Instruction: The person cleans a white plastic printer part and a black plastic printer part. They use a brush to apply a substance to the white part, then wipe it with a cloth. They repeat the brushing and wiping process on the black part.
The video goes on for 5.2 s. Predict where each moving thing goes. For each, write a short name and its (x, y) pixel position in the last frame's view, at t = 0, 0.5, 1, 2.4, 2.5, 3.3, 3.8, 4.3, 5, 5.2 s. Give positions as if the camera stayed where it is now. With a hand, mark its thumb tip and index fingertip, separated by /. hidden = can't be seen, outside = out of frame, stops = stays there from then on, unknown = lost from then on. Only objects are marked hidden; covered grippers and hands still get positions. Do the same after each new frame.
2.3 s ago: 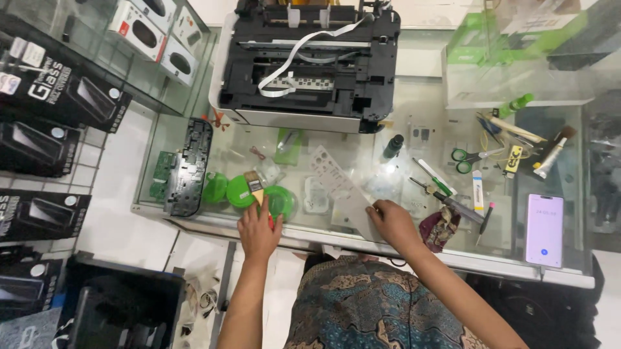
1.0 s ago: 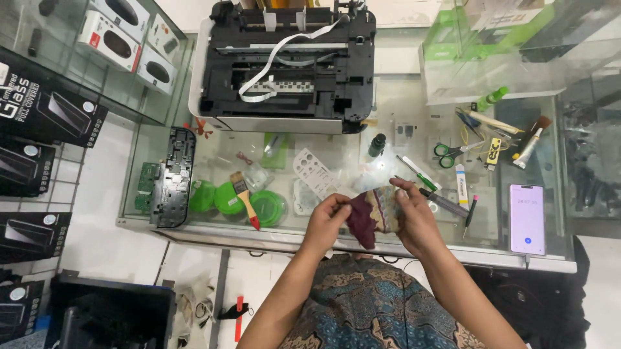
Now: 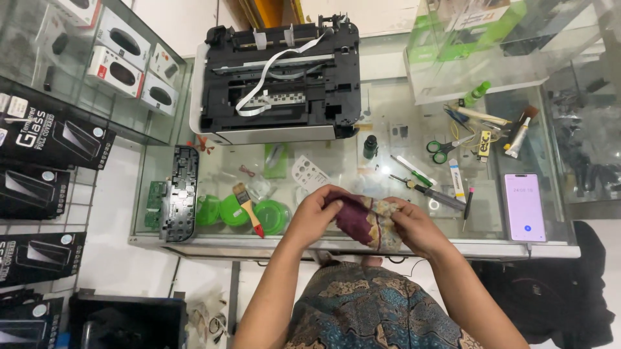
white plastic printer panel: (312, 176) (312, 176) (312, 176) (312, 176) (312, 176) (312, 176) (312, 176) (312, 176) (313, 198) (314, 203)
maroon patterned cloth: (365, 221) (368, 236) (347, 257) (338, 195) (343, 203) (327, 189) (340, 204) (337, 218) (325, 191) (298, 188)
left hand: (340, 203)/(349, 191) (346, 230)/(353, 218) (337, 253)/(340, 254) (342, 212)/(349, 198) (348, 227)/(358, 211) (334, 211)/(346, 190) (349, 231)/(365, 208) (337, 242)/(357, 226) (314, 214)/(327, 187) (279, 193)/(289, 179)
right hand: (384, 212)/(369, 200) (394, 214)/(390, 224) (374, 255)/(374, 253) (344, 230)/(366, 207) (349, 231)/(367, 206) (348, 231)/(368, 206) (350, 233)/(367, 207) (350, 232)/(368, 207) (344, 231)/(366, 206) (356, 232)/(371, 203)

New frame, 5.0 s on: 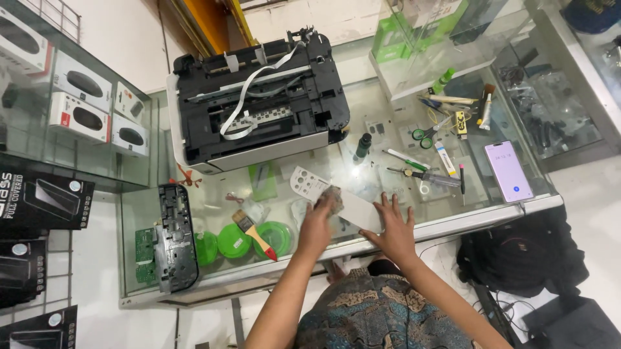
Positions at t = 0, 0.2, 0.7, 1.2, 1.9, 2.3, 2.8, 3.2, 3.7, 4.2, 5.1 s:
white plastic printer panel: (342, 202) (341, 208) (351, 212) (369, 223) (345, 218) (361, 217) (356, 214) (349, 212) (352, 212) (355, 214) (360, 222)
maroon patterned cloth: (330, 199) (302, 202) (313, 234) (335, 273) (300, 237) (331, 211) (326, 221) (307, 218) (319, 208) (312, 205) (326, 208)
left hand: (326, 223)/(332, 193) (285, 211)/(292, 194) (299, 227)/(305, 215) (317, 261)/(331, 260) (297, 234)/(296, 225) (349, 231)/(353, 208) (361, 241)/(346, 217) (339, 235)/(318, 215) (340, 233)/(329, 209) (349, 219)/(326, 199) (352, 228)/(344, 204)
right hand: (360, 233)/(374, 203) (371, 231)/(378, 200) (381, 221)/(389, 212) (380, 220)/(373, 217) (352, 231)/(354, 194) stops

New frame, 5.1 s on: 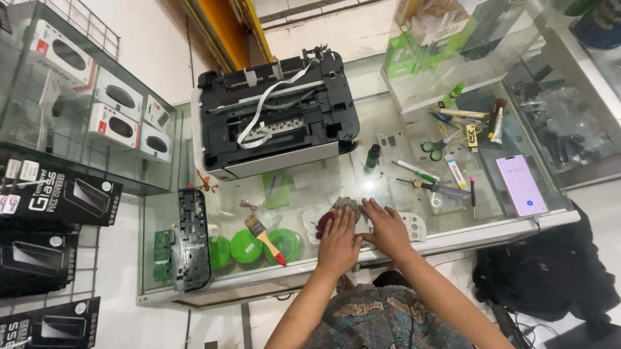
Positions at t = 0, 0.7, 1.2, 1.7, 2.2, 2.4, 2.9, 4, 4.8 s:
white plastic printer panel: (363, 224) (345, 212) (347, 209) (346, 202) (360, 209) (354, 208) (357, 210) (360, 211) (354, 210)
maroon patterned cloth: (335, 215) (360, 216) (361, 214) (357, 202) (326, 185) (377, 216) (315, 192) (329, 202) (385, 221)
left hand: (360, 236)/(353, 212) (392, 241)/(383, 216) (382, 243)/(378, 217) (383, 227)/(372, 203) (355, 212)/(336, 192) (407, 249)/(398, 219) (344, 211)/(324, 192) (357, 220)/(348, 199) (393, 243)/(401, 240)
right hand: (360, 238)/(361, 205) (382, 236)/(391, 206) (381, 236)/(390, 207) (382, 237)/(392, 207) (381, 236)/(391, 207) (386, 237)/(392, 208) (380, 236)/(391, 206) (394, 239)/(403, 212) (396, 240)/(401, 214)

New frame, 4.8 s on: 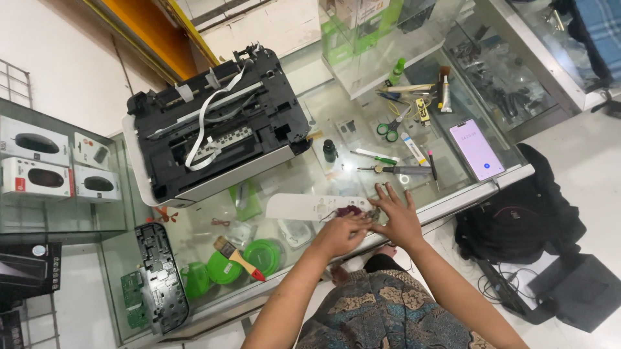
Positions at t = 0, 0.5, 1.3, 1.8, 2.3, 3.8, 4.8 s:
white plastic printer panel: (322, 207) (319, 205) (332, 205) (335, 217) (321, 214) (306, 234) (290, 228)
maroon patterned cloth: (353, 213) (356, 215) (385, 220) (358, 206) (344, 219) (390, 208) (322, 281)
left hand: (365, 233)/(372, 228) (363, 230)/(367, 218) (329, 229)/(322, 194) (352, 243)/(333, 210) (353, 246)/(328, 213) (287, 229)/(322, 207) (269, 226)/(287, 230)
right hand: (369, 228)/(368, 202) (376, 228)/(373, 191) (394, 228)/(389, 217) (366, 219)/(355, 205) (355, 232)/(341, 219) (403, 210)/(395, 198) (344, 289)/(320, 275)

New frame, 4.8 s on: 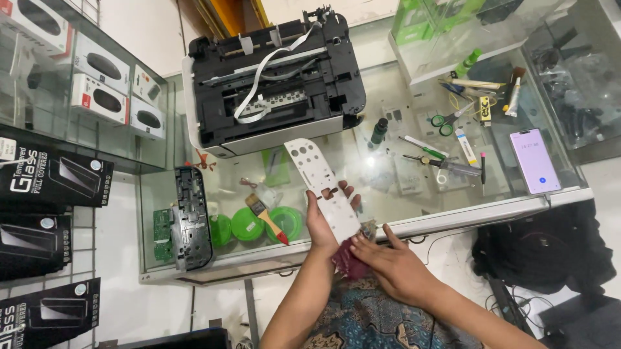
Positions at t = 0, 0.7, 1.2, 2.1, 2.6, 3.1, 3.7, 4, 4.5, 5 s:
white plastic printer panel: (330, 198) (325, 205) (334, 194) (333, 203) (344, 196) (345, 195) (347, 210) (354, 204) (354, 205) (339, 206)
maroon patterned cloth: (353, 255) (400, 242) (351, 250) (411, 243) (360, 218) (360, 219) (424, 209) (356, 225) (357, 230) (358, 249)
left hand: (309, 192)/(327, 199) (301, 193)/(332, 175) (313, 185)/(331, 192) (309, 190)/(337, 182) (333, 195)/(363, 185) (330, 193)/(364, 185) (327, 195)/(358, 182) (341, 203)/(377, 201) (340, 204)/(370, 202) (320, 194)/(348, 182)
right hand: (374, 267)/(352, 248) (411, 241)/(398, 236) (369, 262)/(351, 241) (428, 230)/(418, 218) (369, 245)/(357, 215) (367, 245)/(354, 222) (432, 218)/(426, 217) (368, 246)/(353, 218) (372, 245)/(359, 230) (373, 261)/(360, 245)

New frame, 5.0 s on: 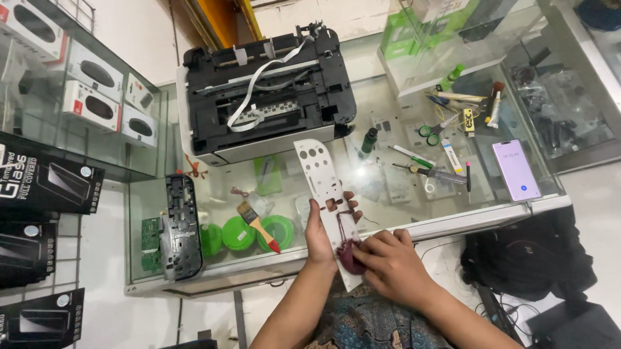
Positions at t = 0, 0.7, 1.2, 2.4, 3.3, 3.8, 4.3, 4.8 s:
white plastic printer panel: (332, 212) (349, 225) (343, 222) (372, 220) (388, 214) (394, 222) (390, 219) (395, 227)
maroon patterned cloth: (350, 255) (368, 222) (350, 237) (369, 197) (430, 136) (394, 157) (400, 156) (406, 153)
left hand: (313, 200)/(340, 189) (327, 212)/(359, 206) (326, 214)/(361, 203) (358, 206)/(377, 198) (363, 207)/(404, 208) (380, 205)/(415, 212) (375, 203)/(409, 209) (383, 209)/(414, 216)
right hand: (365, 267)/(352, 250) (385, 229)/(378, 216) (362, 248)/(355, 238) (377, 212)/(368, 203) (438, 148)/(436, 139) (409, 172)/(398, 166) (405, 174)/(398, 161) (417, 160)/(412, 157)

